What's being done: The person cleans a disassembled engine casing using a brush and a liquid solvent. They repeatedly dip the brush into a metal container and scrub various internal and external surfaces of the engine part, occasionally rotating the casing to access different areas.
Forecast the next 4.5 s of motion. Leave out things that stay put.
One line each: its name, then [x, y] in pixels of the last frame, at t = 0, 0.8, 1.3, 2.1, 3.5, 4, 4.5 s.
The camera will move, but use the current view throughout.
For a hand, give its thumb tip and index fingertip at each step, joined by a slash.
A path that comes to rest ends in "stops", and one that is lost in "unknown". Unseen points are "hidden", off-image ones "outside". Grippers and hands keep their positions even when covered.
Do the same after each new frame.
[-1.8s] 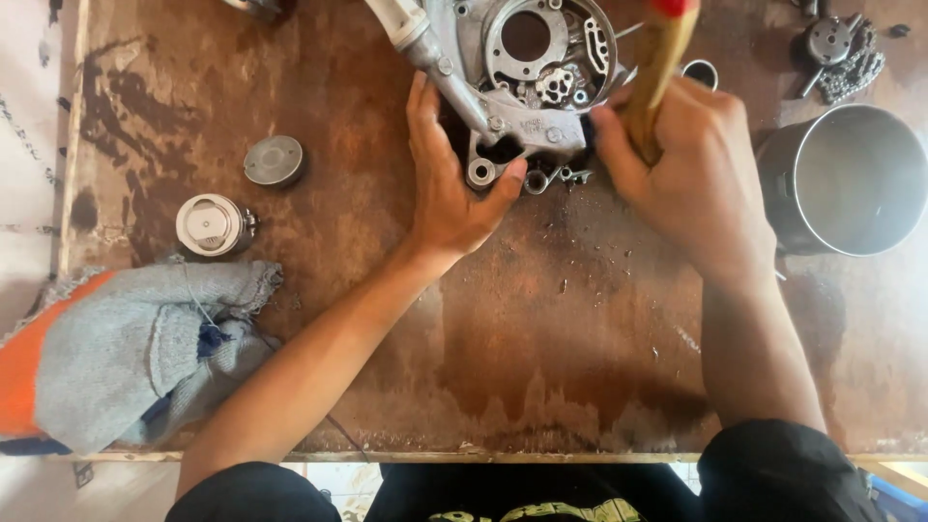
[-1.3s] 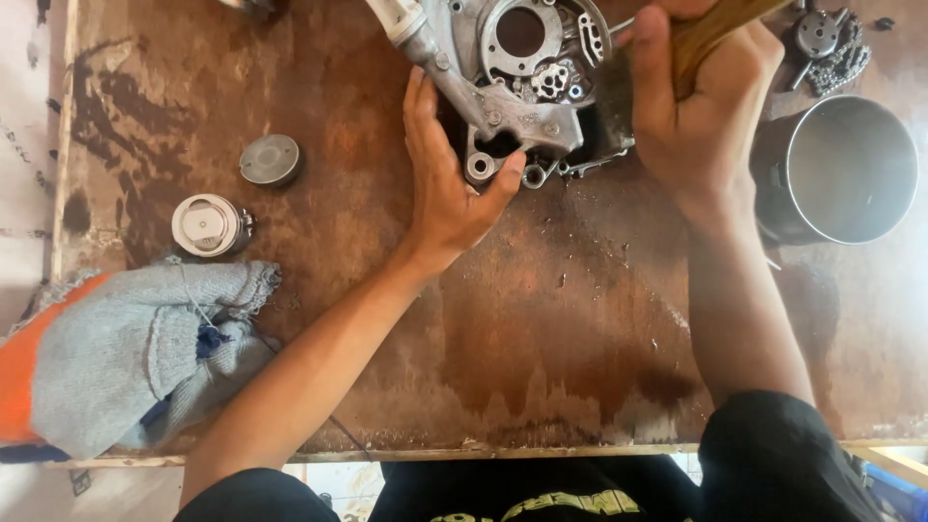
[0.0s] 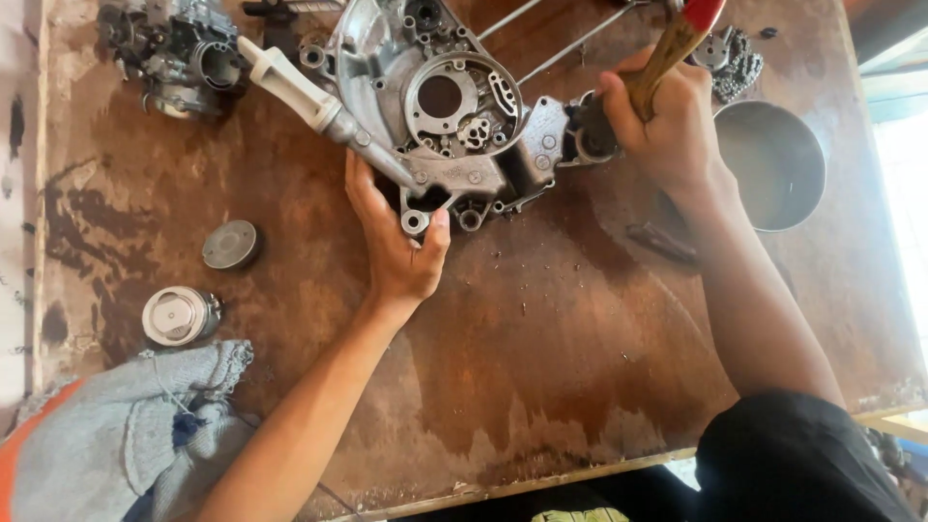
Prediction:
wooden paintbrush with red tip: [650, 80] [612, 91] [624, 109] [627, 92] [549, 145] [650, 219] [595, 230]
left hand: [444, 210]/[363, 149] [457, 204]/[363, 141] [457, 204]/[360, 140] [455, 202]/[364, 135] [460, 209]/[366, 146] stops
right hand: [606, 76]/[612, 84] [579, 115]/[606, 154] [593, 124]/[608, 148] [584, 89]/[586, 94] [516, 127]/[522, 129] [588, 199]/[584, 175] [550, 195]/[558, 165]

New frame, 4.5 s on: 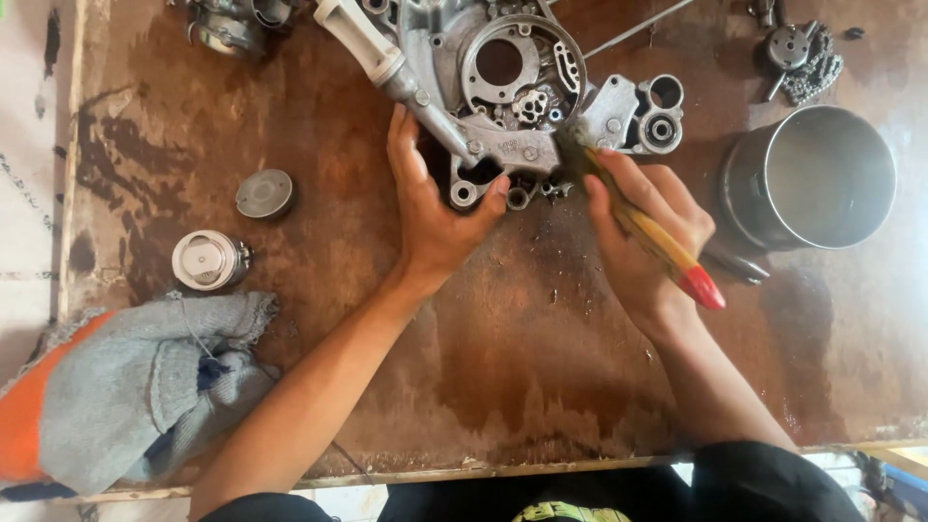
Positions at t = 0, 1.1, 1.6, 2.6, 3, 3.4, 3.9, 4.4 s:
silver engine casing half: [494, 80] [501, 82] [499, 85] [500, 80] [509, 81] [509, 88] [515, 87] [512, 78]
wooden paintbrush with red tip: [638, 220] [650, 247] [627, 276] [587, 256] [580, 265] [660, 227] [610, 253] [661, 233]
left hand: [503, 180]/[414, 101] [503, 181]/[415, 105] [473, 183]/[414, 110] [471, 181]/[409, 110] [475, 181]/[415, 113] [468, 184]/[415, 114] [475, 184]/[417, 113] [513, 186]/[427, 107]
right hand: [595, 178]/[608, 146] [589, 222]/[597, 187] [571, 250]/[566, 219] [542, 231]/[535, 205] [534, 234]/[530, 204] [612, 188]/[624, 163] [568, 229]/[569, 203] [597, 218]/[600, 198]

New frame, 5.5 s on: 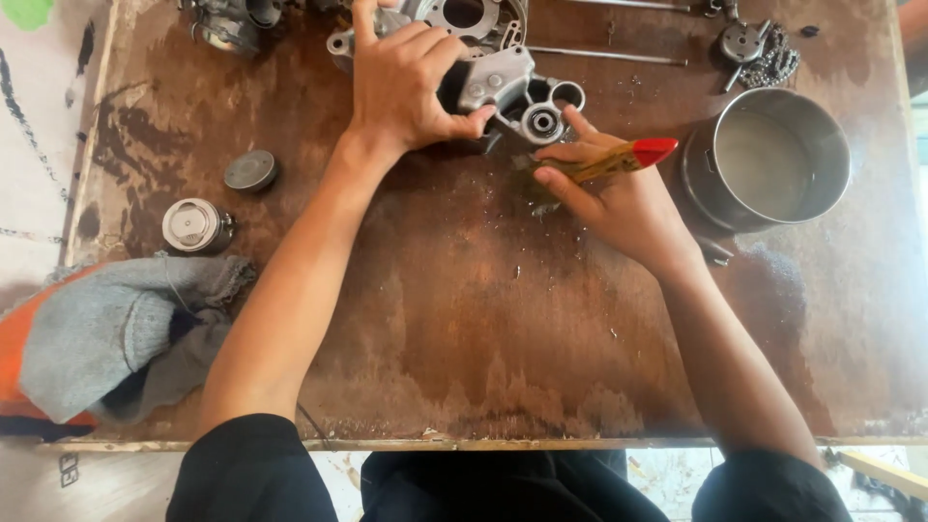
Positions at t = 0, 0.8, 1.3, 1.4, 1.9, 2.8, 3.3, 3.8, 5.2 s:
silver engine casing half: [457, 32] [431, 30] [450, 30] [452, 28] [446, 34] [475, 60] [469, 63] [434, 54] [425, 60]
wooden paintbrush with red tip: [597, 165] [662, 156] [849, 147] [847, 147] [813, 173] hidden hidden hidden [566, 26]
left hand: [495, 108]/[450, 65] [469, 119]/[440, 71] [494, 179]/[460, 75] [491, 183]/[460, 78] [492, 200]/[490, 105] [455, 207]/[441, 195] [413, 183]/[406, 115] [416, 168]/[419, 107] [440, 175]/[421, 113]
right hand: [541, 179]/[546, 156] [602, 171]/[604, 144] [807, 143]/[817, 158] [800, 144]/[807, 162] [779, 167]/[786, 173] unknown

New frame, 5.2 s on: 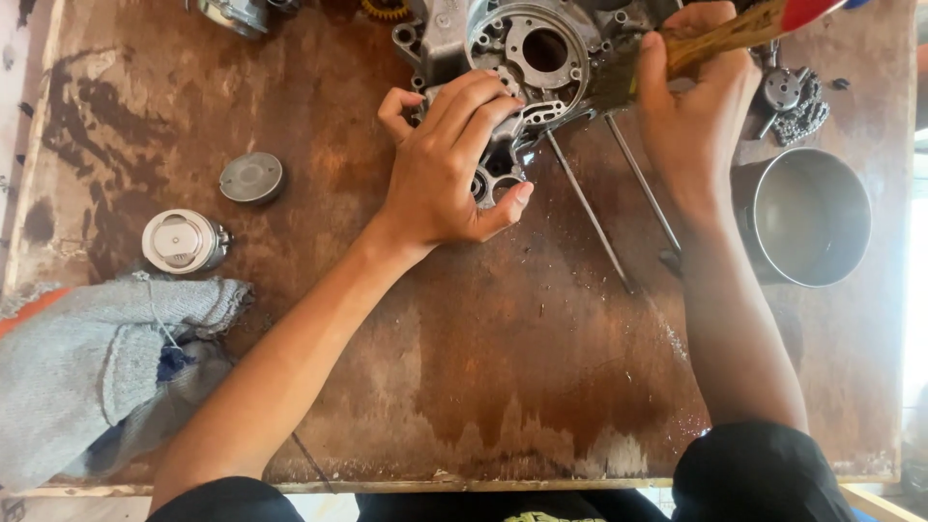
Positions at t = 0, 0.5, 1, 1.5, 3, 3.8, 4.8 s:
silver engine casing half: [539, 54] [540, 49] [546, 51] [548, 47] [562, 43] [556, 44] [553, 46]
wooden paintbrush with red tip: [703, 46] [696, 90] [668, 141] [695, 75] outside outside outside
right hand: [661, 38]/[668, 33] [660, 67]/[638, 81] [633, 112]/[614, 121] [645, 65]/[631, 73] outside outside outside/[635, 15]

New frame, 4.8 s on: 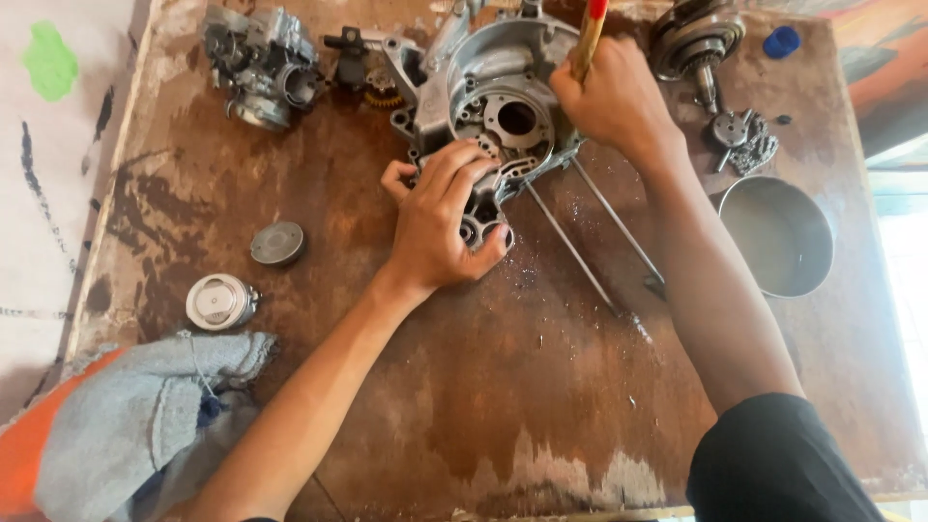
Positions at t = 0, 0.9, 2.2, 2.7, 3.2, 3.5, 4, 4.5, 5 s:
wooden paintbrush with red tip: [583, 58] [590, 84] [623, 92] [588, 53] [587, 44] [598, 34] [582, 57] [610, 59] [607, 61]
left hand: [503, 224]/[492, 164] [505, 226]/[491, 166] [501, 220]/[492, 162] [503, 220]/[489, 163] [504, 225]/[490, 163] [505, 224]/[493, 164] [514, 229]/[499, 169] [503, 226]/[498, 169] [581, 337]/[581, 287]
right hand: [568, 61]/[579, 83] [567, 83]/[582, 105] [599, 113]/[612, 96] [579, 81]/[591, 68] [581, 74]/[589, 51] [576, 54]/[585, 42] [577, 85]/[586, 70] [586, 68]/[604, 56] [590, 80]/[615, 56]

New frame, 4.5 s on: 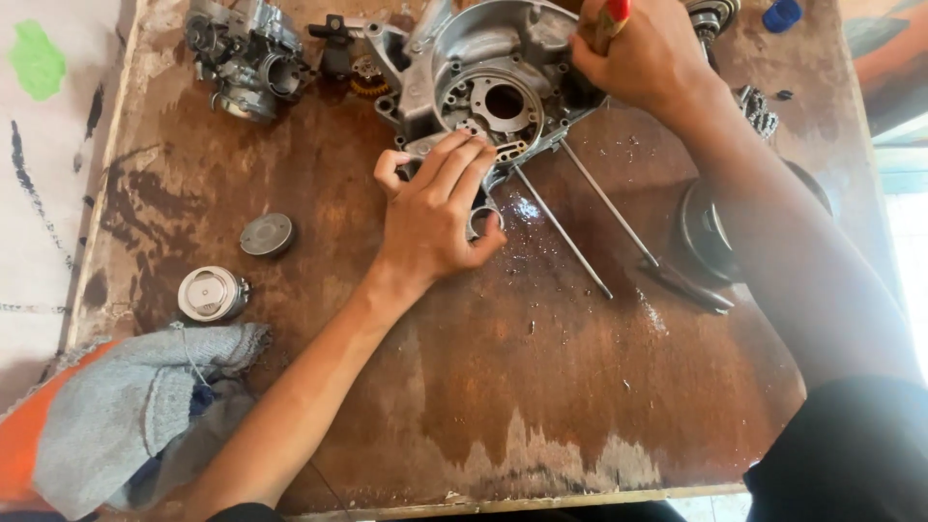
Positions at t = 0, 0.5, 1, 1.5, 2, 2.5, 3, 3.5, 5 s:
silver engine casing half: [497, 97] [498, 99] [507, 97] [514, 98] [515, 104] [510, 111] [510, 108] [514, 110] [505, 113]
wooden paintbrush with red tip: [602, 36] [601, 39] [615, 45] [607, 57] [632, 65] [617, 92] [621, 95] [650, 135] [805, 203]
left hand: [495, 209]/[488, 150] [577, 319]/[576, 269] [602, 299]/[600, 252] [606, 311]/[606, 259] [607, 317]/[604, 258] [613, 318]/[604, 257] [612, 317]/[604, 258] [609, 315]/[605, 259] [603, 314]/[592, 286]
right hand: [578, 46]/[596, 33] [584, 59]/[608, 34] [598, 53]/[614, 43] [596, 77]/[610, 71] [607, 54]/[629, 68] [594, 82]/[613, 92] [593, 93]/[614, 96] [610, 120]/[626, 121] [773, 214]/[791, 210]

